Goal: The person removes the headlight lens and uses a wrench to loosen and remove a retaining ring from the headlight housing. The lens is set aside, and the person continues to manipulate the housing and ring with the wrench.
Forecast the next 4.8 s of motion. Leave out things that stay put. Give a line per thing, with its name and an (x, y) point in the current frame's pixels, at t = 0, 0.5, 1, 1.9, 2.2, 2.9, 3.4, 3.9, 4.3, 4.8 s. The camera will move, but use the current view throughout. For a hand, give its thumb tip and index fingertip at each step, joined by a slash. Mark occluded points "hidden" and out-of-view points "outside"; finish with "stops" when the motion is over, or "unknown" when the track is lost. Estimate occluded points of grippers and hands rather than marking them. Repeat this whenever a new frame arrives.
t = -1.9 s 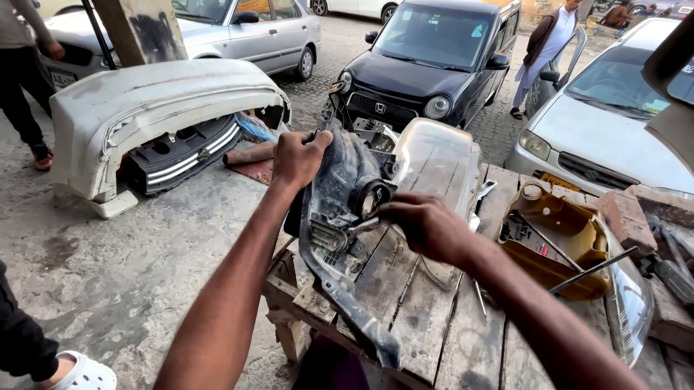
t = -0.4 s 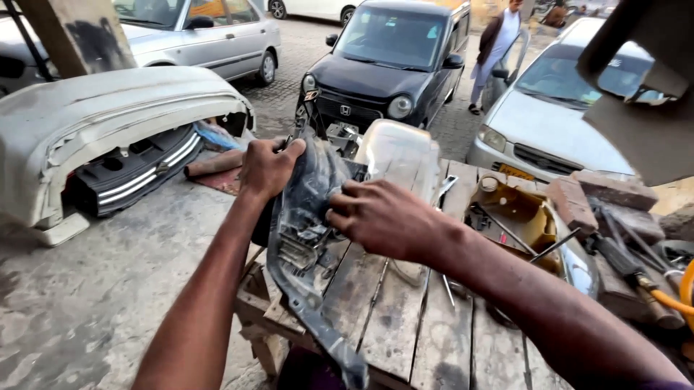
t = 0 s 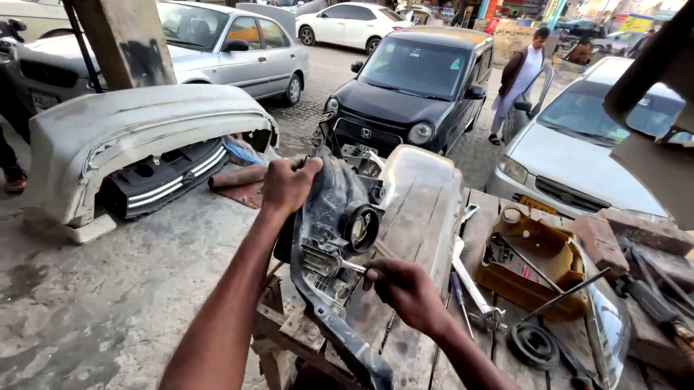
small silver wrench: (354, 266) (353, 256) (363, 245) (344, 270) (340, 268) (363, 249) (341, 271) (342, 252) (344, 270) (335, 275)
right hand: (369, 274)/(358, 276) (375, 260)/(355, 249) (386, 245)/(373, 243) (350, 280)/(345, 294) (350, 279)/(348, 290) (385, 252)/(370, 251) (345, 284)/(343, 300) (379, 235)/(349, 240) (357, 279)/(349, 289) (341, 290)/(340, 310)

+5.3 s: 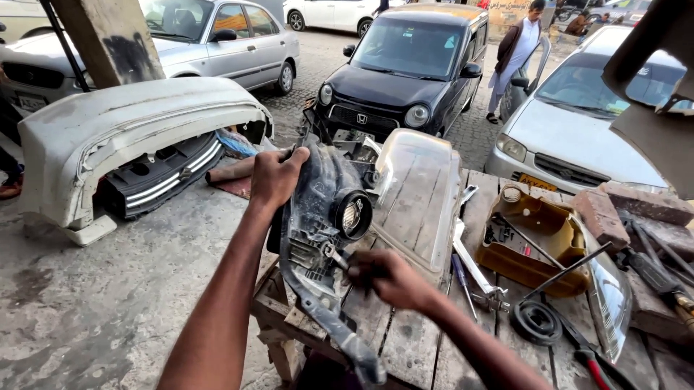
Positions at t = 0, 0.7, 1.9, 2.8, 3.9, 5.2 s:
black headlight housing: (319, 221) (333, 216) (333, 214) (336, 218) (331, 223) (337, 220)
small silver wrench: (339, 259) (358, 260) (371, 244) (361, 238) (358, 251) (359, 238)
left hand: (307, 152)/(302, 175) (319, 147)/(316, 169) (316, 148)/(313, 165) (323, 148)/(315, 175) stops
right hand: (369, 282)/(344, 274) (379, 271)/(367, 269) (393, 255)/(380, 248) (380, 219)/(373, 226) (375, 246)/(371, 252) (388, 227)/(369, 231)

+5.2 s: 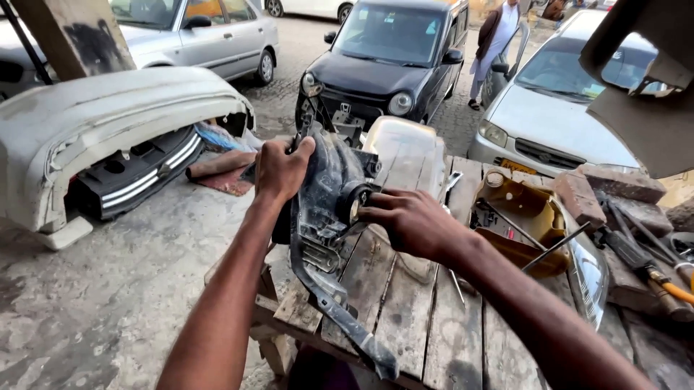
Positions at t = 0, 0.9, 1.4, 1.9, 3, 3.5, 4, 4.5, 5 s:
small silver wrench: (349, 229) (340, 255) (345, 227) (342, 254) (349, 248) (349, 235) (380, 218) (345, 253) (342, 253)
left hand: (306, 140)/(300, 167) (303, 142)/(292, 165) (308, 140)/(299, 167) (298, 143)/(292, 152) (310, 142)/(296, 168) (310, 146)/(304, 168) (309, 140)/(299, 165) stops
right hand: (378, 216)/(359, 221) (345, 262)/(340, 278) (372, 206)/(359, 215) (353, 262)/(342, 266) (359, 254)/(355, 270) (371, 222)/(363, 230) (400, 225)/(389, 226) (349, 263)/(349, 281) (351, 266)/(343, 274)

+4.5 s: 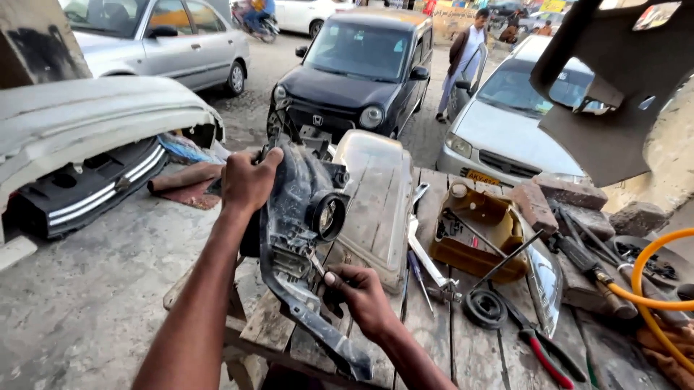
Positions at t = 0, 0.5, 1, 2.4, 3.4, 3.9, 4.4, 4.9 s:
small silver wrench: (318, 265) (316, 265) (324, 237) (334, 260) (339, 242) (318, 267) (331, 235) (326, 268)
left hand: (277, 153)/(264, 176) (273, 152)/(269, 176) (273, 154)/(268, 180) (280, 153)/(274, 178) (283, 153)/(275, 178) (282, 154)/(272, 177) (281, 152)/(276, 176) (281, 153)/(278, 171)
right hand: (323, 276)/(323, 294) (324, 278)/(316, 287) (355, 221)/(336, 230) (353, 266)/(343, 264) (359, 246)/(348, 245) (324, 276)/(317, 289) (360, 218)/(345, 228) (335, 276)/(326, 279)

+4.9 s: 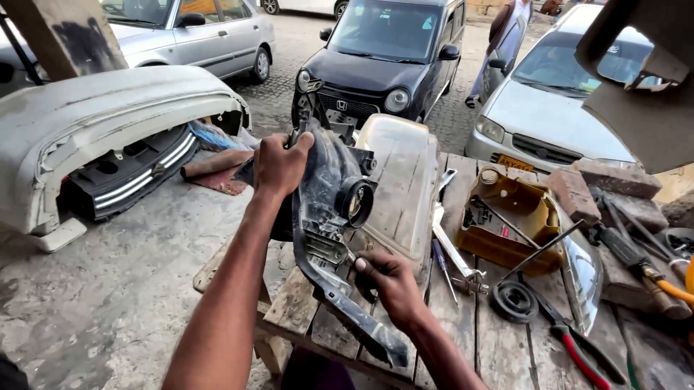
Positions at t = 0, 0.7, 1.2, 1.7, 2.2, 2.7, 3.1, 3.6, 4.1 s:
small silver wrench: (350, 253) (348, 225) (339, 249) (342, 225) (343, 247) (345, 229) (358, 234) (347, 256) (342, 262)
left hand: (304, 136)/(302, 156) (308, 138)/(296, 162) (294, 136)/(287, 160) (301, 135)/(295, 162) (298, 135)/(293, 153) (298, 140)/(292, 163) (308, 136)/(296, 164) (309, 136)/(294, 164) (305, 140)/(291, 166)
right hand: (359, 262)/(350, 265) (381, 221)/(351, 209) (345, 258)/(341, 276) (373, 204)/(355, 215) (358, 254)/(348, 257) (376, 217)/(344, 219) (397, 236)/(373, 234) (354, 265)/(352, 283) (343, 272)/(337, 280)

